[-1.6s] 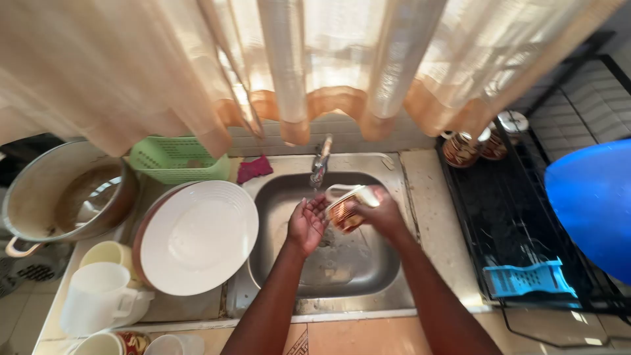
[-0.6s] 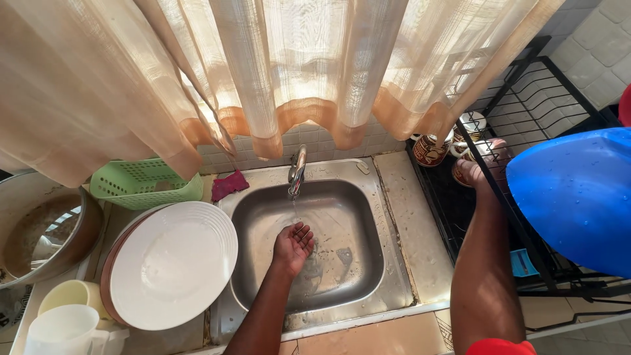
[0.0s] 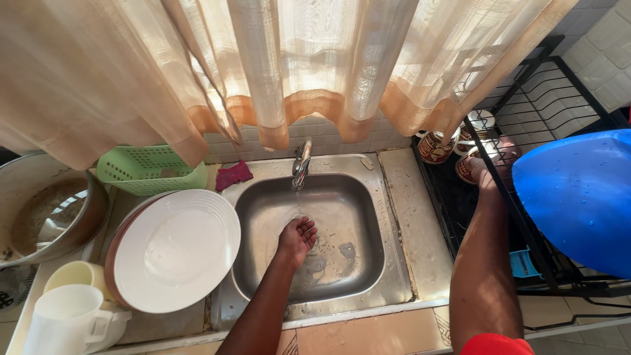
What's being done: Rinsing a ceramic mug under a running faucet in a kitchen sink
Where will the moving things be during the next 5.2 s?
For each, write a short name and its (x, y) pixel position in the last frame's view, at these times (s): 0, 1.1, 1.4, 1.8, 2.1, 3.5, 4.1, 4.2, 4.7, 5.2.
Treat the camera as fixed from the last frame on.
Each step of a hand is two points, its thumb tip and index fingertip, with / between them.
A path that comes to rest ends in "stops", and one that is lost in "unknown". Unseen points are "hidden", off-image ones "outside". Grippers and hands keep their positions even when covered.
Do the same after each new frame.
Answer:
brown patterned ceramic coffee mug: hidden outside outside outside (294, 261) (301, 217) (295, 226) (297, 227) (295, 228) (296, 232)
left hand: (301, 220)/(307, 220) outside outside outside (304, 282)/(272, 243) (252, 231)/(258, 229) (255, 227)/(264, 227) (258, 224)/(264, 225) (255, 225)/(263, 216) (258, 226)/(265, 217)
right hand: (503, 157)/(526, 152) (344, 240)/(336, 222) (336, 248)/(328, 228) (345, 260)/(335, 241) (308, 261)/(299, 230) (298, 202)/(289, 208) (290, 205)/(282, 212) (291, 206)/(285, 213) (290, 207)/(285, 212) (290, 210)/(286, 217)

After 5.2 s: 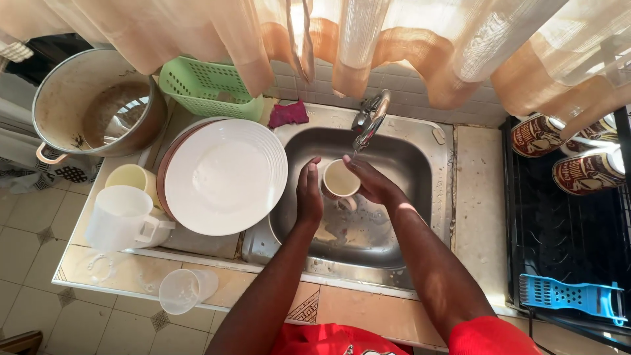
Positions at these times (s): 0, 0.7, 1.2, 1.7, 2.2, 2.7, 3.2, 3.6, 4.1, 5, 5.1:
brown patterned ceramic coffee mug: (340, 181) (348, 182) (350, 174) (349, 177) (345, 170) (350, 179) (349, 178) (352, 168) (350, 168) (346, 152) (344, 153)
left hand: (310, 164)/(318, 157) (361, 177)/(334, 154) (338, 144)/(356, 157) (348, 146)/(354, 168) (333, 144)/(343, 156) (336, 146)/(361, 152) (340, 148)/(360, 152) (338, 152)/(360, 152) (335, 150)/(349, 146) (325, 149)/(328, 137) (328, 145)/(330, 132)
right hand: (344, 157)/(336, 164) (364, 150)/(347, 184) (357, 162)/(359, 155) (346, 168)/(350, 153) (362, 159)/(358, 154) (343, 152)/(356, 156) (342, 154)/(350, 145) (361, 141)/(351, 147) (347, 143)/(357, 148) (332, 129)/(349, 126) (329, 131)/(347, 126)

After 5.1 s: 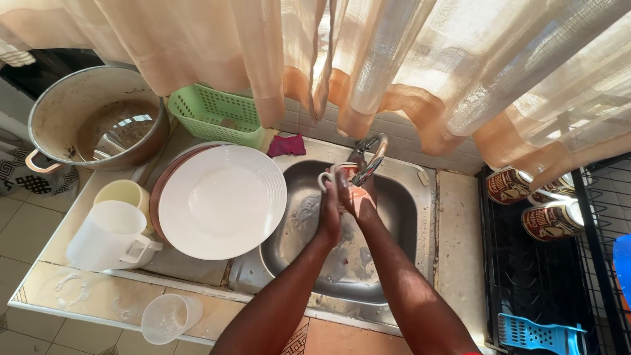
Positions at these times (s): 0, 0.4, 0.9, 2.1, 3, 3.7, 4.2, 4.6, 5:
brown patterned ceramic coffee mug: (341, 186) (344, 204) (340, 208) (340, 202) (345, 199) (343, 203) (342, 204) (344, 201) (352, 194)
left hand: (329, 178)/(329, 167) (323, 179)/(331, 174) (329, 183)/(341, 193) (329, 182)/(348, 185) (337, 181)/(352, 189) (338, 185)/(348, 195) (339, 186)/(346, 195) (356, 194)/(333, 187) (365, 212)/(343, 195)
right hand: (329, 165)/(344, 162) (349, 186)/(344, 190) (341, 198)/(336, 179) (350, 188)/(337, 171) (343, 199)/(349, 173) (336, 206)/(344, 179) (340, 202)/(339, 187) (356, 191)/(364, 182) (366, 184)/(366, 191)

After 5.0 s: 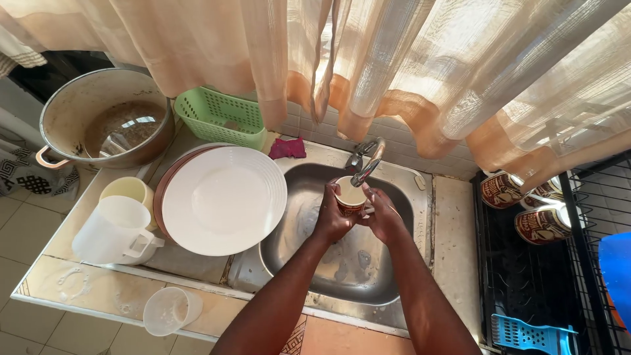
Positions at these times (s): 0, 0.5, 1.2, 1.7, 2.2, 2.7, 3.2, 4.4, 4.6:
brown patterned ceramic coffee mug: (350, 195) (347, 202) (343, 205) (351, 215) (349, 221) (350, 206) (343, 204) (339, 208) (345, 208)
left hand: (362, 212)/(341, 196) (317, 188)/(322, 181) (311, 185)/(319, 185) (342, 212)/(348, 202) (340, 213)/(347, 209) (327, 191)/(332, 183) (309, 184)/(318, 183) (335, 189)/(329, 188) (337, 180)/(337, 190)
right hand: (364, 185)/(363, 192) (357, 196)/(356, 189) (352, 200)/(349, 192) (350, 207)/(350, 201) (345, 212)/(345, 208) (357, 199)/(355, 193) (352, 200)/(348, 191) (341, 196)/(341, 196) (336, 181)/(343, 190)

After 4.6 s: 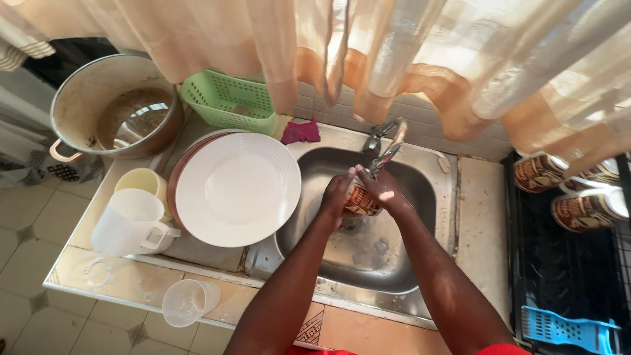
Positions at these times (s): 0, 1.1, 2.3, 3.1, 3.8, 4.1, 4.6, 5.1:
brown patterned ceramic coffee mug: (362, 197) (520, 214) (552, 209) stops
translucent white plastic mug: (128, 221) (128, 221) (128, 221) (128, 221) (128, 221) (130, 215) (200, 227) (365, 211)
left hand: (353, 167)/(354, 177) (355, 192)/(364, 191) (355, 190)/(360, 192) (355, 192)/(360, 189) (236, 244)/(224, 216) (147, 246)/(88, 193) (225, 273)/(156, 206) (369, 242)/(356, 187)
right hand: (352, 167)/(360, 176) (517, 210)/(557, 203) (537, 208)/(587, 189) (405, 220)/(404, 214) (372, 229)/(367, 216) (378, 230)/(370, 217) (372, 241)/(363, 227) (384, 205)/(368, 206)

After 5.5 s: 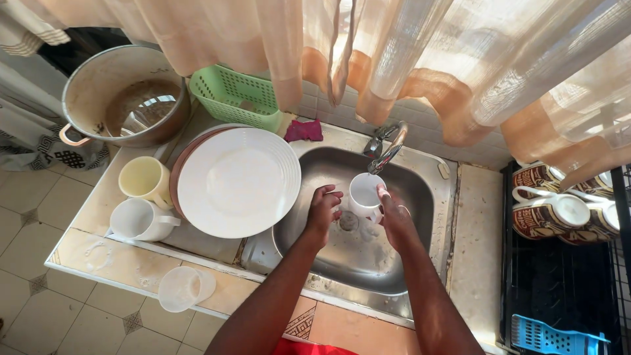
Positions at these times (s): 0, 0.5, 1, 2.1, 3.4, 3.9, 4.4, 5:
translucent white plastic mug: (367, 195) (369, 184) (351, 189) (346, 184) (355, 196) (354, 189) (357, 186) (369, 194)
left hand: (337, 199)/(333, 187) (320, 189)/(328, 193) (314, 188)/(323, 194) (313, 188)/(323, 195) (341, 184)/(340, 185) (343, 172)/(351, 182) (340, 183)/(363, 195) (348, 180)/(360, 189)
right hand: (378, 184)/(373, 188) (387, 179)/(380, 178) (362, 197)/(369, 173) (363, 171)/(353, 174) (349, 192)/(368, 186) (369, 189)/(377, 179) (337, 179)/(359, 164) (359, 196)/(380, 167)

